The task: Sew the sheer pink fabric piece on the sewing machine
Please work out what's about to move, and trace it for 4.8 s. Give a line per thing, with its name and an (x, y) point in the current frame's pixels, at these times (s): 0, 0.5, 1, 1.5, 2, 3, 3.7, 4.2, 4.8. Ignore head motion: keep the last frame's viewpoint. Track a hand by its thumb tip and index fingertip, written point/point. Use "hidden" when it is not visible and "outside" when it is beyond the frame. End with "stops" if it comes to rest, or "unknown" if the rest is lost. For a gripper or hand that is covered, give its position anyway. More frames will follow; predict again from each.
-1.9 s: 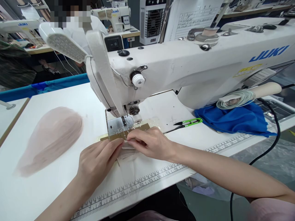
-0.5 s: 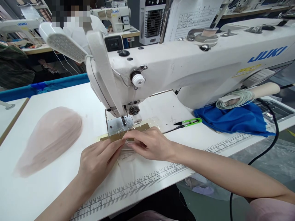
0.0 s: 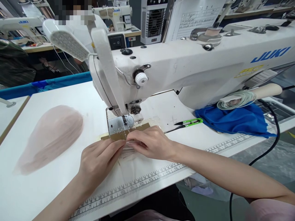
sheer pink fabric piece: (129, 152) (128, 152) (131, 156) (135, 144) (133, 141) (132, 139) (132, 136) (133, 135) (130, 128)
left hand: (121, 144)/(123, 144) (121, 143)/(123, 141) (130, 151)/(131, 157) (126, 143)/(131, 140) (127, 141)/(130, 133) (127, 141)/(129, 130) (127, 139)/(128, 128) (126, 137)/(131, 134) (125, 128)/(127, 131)
right hand: (130, 140)/(130, 141) (131, 141)/(132, 145) (131, 147)/(136, 148) (134, 130)/(133, 133) (130, 132)/(129, 124) (132, 128)/(129, 124) (133, 130)/(131, 128) (140, 131)/(139, 136) (131, 125)/(132, 126)

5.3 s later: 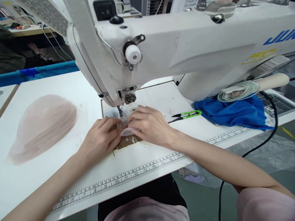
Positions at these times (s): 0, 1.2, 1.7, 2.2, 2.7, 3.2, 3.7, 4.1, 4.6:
sheer pink fabric piece: (126, 128) (124, 123) (124, 124) (123, 122) (122, 121) (122, 120) (120, 121) (113, 122) (121, 123)
left hand: (121, 133)/(125, 128) (119, 130)/(122, 120) (120, 133)/(123, 124) (119, 131)/(122, 122) (119, 130)/(121, 119) (119, 128)/(119, 117) (119, 128)/(118, 118) (104, 121)/(105, 112) (114, 129)/(113, 119)
right hand: (128, 125)/(132, 128) (126, 124)/(126, 122) (126, 127)/(124, 123) (127, 125)/(124, 121) (126, 122)/(125, 119) (127, 120)/(125, 117) (124, 124)/(123, 117) (124, 116)/(133, 121) (138, 115)/(131, 116)

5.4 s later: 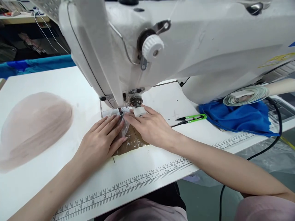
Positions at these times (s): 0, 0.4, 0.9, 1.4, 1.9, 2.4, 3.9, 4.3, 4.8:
sheer pink fabric piece: (123, 123) (124, 124) (124, 122) (118, 119) (119, 120) (117, 120) (121, 122) (121, 123) (119, 119)
left hand: (125, 139)/(123, 122) (128, 140)/(124, 121) (127, 139)/(124, 121) (115, 139)/(121, 134) (126, 121)/(122, 117) (124, 118)/(121, 118) (119, 133)/(125, 123) (120, 140)/(125, 131) (120, 138)/(122, 127)
right hand: (136, 121)/(126, 118) (137, 121)/(126, 118) (136, 122)/(126, 118) (130, 124)/(121, 127) (126, 115)/(125, 114) (125, 115)/(125, 115) (132, 123)/(127, 128) (132, 128)/(125, 128) (126, 129)/(124, 124)

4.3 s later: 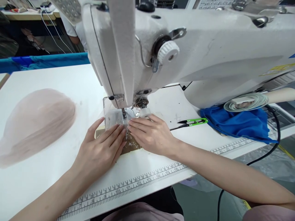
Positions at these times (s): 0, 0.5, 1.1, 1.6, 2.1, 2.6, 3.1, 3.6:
sheer pink fabric piece: (124, 123) (122, 119) (118, 109) (110, 109) outside (42, 146) (45, 133) (25, 165)
stack of pink fabric pieces: (38, 125) (38, 125) (38, 125) (38, 125) (38, 125) (38, 125) (38, 125) (23, 170)
left hand: (123, 140)/(128, 131) (122, 138)/(125, 127) (123, 129)/(124, 116) (102, 125)/(105, 125) (2, 182)/(29, 158) (8, 90)/(19, 90) outside/(1, 100) outside
right hand: (135, 129)/(128, 128) (129, 129)/(127, 125) (129, 126)/(128, 121) (134, 125)/(126, 122) unknown

